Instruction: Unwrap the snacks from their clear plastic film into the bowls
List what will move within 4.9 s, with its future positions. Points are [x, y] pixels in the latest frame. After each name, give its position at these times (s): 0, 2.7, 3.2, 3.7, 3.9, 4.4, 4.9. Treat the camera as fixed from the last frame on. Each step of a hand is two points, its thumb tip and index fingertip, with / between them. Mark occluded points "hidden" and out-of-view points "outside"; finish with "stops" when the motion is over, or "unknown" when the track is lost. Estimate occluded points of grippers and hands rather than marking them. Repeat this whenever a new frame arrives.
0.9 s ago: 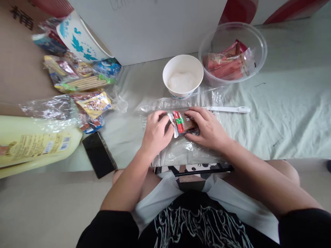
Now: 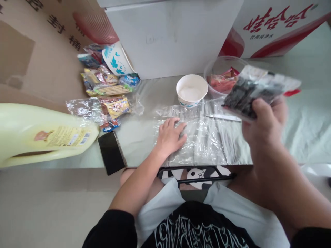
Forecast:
clear plastic film sheet: [197, 136] [177, 123] stops

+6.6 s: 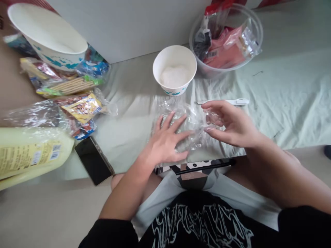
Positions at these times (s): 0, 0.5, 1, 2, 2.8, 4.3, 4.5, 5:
clear plastic film sheet: [185, 125] [184, 122] [183, 119] [195, 111] [179, 116] [183, 122] [182, 116] [174, 114]
left hand: [186, 152]/[192, 132] [178, 140]/[181, 121] [172, 131]/[171, 109] [160, 126]/[163, 127] [136, 132]/[142, 141] [182, 151]/[195, 137] [162, 132]/[164, 130] [152, 130]/[154, 129]
right hand: [203, 129]/[197, 109] [207, 126]/[215, 126] [216, 109]/[219, 112] [217, 116]/[220, 98] [207, 130]/[212, 131] [207, 121]/[217, 124] [206, 126]/[214, 125] [203, 125]/[202, 127]

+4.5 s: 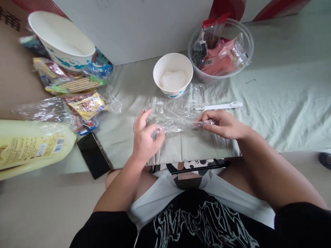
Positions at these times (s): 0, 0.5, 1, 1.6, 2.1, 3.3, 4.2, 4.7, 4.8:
clear plastic film sheet: [178, 117] [171, 115] [177, 114] [177, 117] [177, 113] [174, 115] [171, 146] [168, 158] [161, 151]
left hand: [160, 131]/[161, 129] [150, 129]/[151, 129] [142, 111]/[144, 118] [141, 116]/[140, 120] [140, 112]/[137, 110] [144, 114]/[138, 105] [156, 141]/[156, 127] [160, 163]/[171, 137] [143, 145]/[157, 117]
right hand: [199, 127]/[207, 127] [197, 126]/[196, 129] [215, 94]/[211, 103] [210, 99]/[209, 106] [212, 106]/[214, 92] [186, 123]/[185, 104] [192, 153]/[190, 148] [178, 150]/[181, 152] [177, 142]/[184, 144]

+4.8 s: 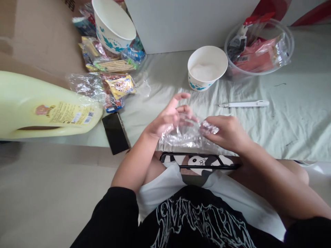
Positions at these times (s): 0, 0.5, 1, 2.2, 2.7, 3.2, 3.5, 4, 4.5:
clear plastic film sheet: [186, 132] [203, 107] [200, 113] [212, 119] [207, 122] [207, 120] [210, 110] [209, 114] [210, 115]
left hand: [181, 116]/[190, 99] [204, 128]/[202, 110] [191, 103]/[193, 111] [200, 124]/[211, 115] [199, 108]/[201, 102] [196, 101]/[193, 108] [186, 90]/[198, 98] [203, 107]/[200, 107] [193, 105]/[191, 108]
right hand: [201, 128]/[206, 132] [207, 112]/[209, 114] [208, 110]/[209, 118] [225, 115]/[226, 116] [214, 119]/[216, 103] [214, 113]/[217, 114] [221, 106]/[222, 112] [219, 110]/[214, 112] [241, 101]/[230, 116]

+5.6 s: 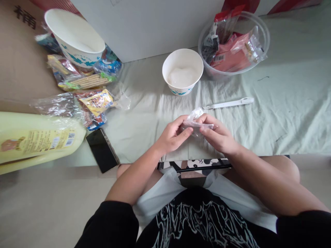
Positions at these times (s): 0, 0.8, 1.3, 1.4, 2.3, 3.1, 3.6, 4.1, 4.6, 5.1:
clear plastic film sheet: [195, 121] [192, 129] [190, 130] [189, 131] [190, 65] [185, 77] stops
yellow snack packet wrapped in clear film: [96, 102] [96, 102] [96, 102] [96, 102] [96, 102] [96, 102] [101, 99] [167, 131] [193, 133] [186, 132]
left hand: [194, 127]/[195, 123] [191, 129]/[193, 131] [196, 132]/[194, 121] [193, 135]/[189, 126] [186, 72]/[186, 72] [137, 97]/[137, 96] [114, 108]/[101, 90] [180, 146]/[180, 125] [194, 139]/[201, 119] [190, 139]/[195, 115]
right hand: [199, 128]/[198, 130] [190, 131]/[191, 121] [189, 127]/[191, 127] [190, 125]/[192, 125] [224, 120]/[217, 116] [205, 121]/[203, 126] [195, 125]/[198, 130] [193, 140]/[191, 119] [191, 153]/[181, 144] [189, 142]/[183, 140]

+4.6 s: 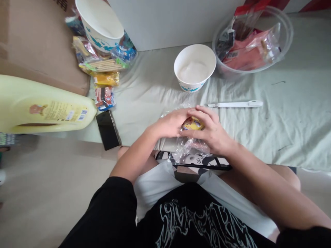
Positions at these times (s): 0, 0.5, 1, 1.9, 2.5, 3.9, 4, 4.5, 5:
yellow snack packet wrapped in clear film: [191, 126] [185, 124] [183, 120] [190, 129] [188, 123] [173, 99] [171, 98] [172, 95] [174, 99]
white craft knife: [235, 105] [235, 105] [235, 105] [235, 105] [235, 105] [230, 103] [228, 105] [223, 105] [216, 106]
left hand: [192, 133]/[202, 115] [188, 132]/[197, 109] [179, 116]/[173, 119] [195, 128]/[197, 117] [189, 119]/[184, 103] [167, 94]/[167, 91] [165, 92]/[165, 91] [164, 93]/[165, 91] [169, 97]/[169, 93]
right hand: [186, 145]/[179, 135] [186, 134]/[181, 132] [182, 136]/[181, 133] [188, 122]/[198, 124] [191, 118]/[185, 114] [224, 102]/[223, 98] [222, 106]/[222, 99] [219, 107]/[216, 102] [210, 111]/[208, 107]

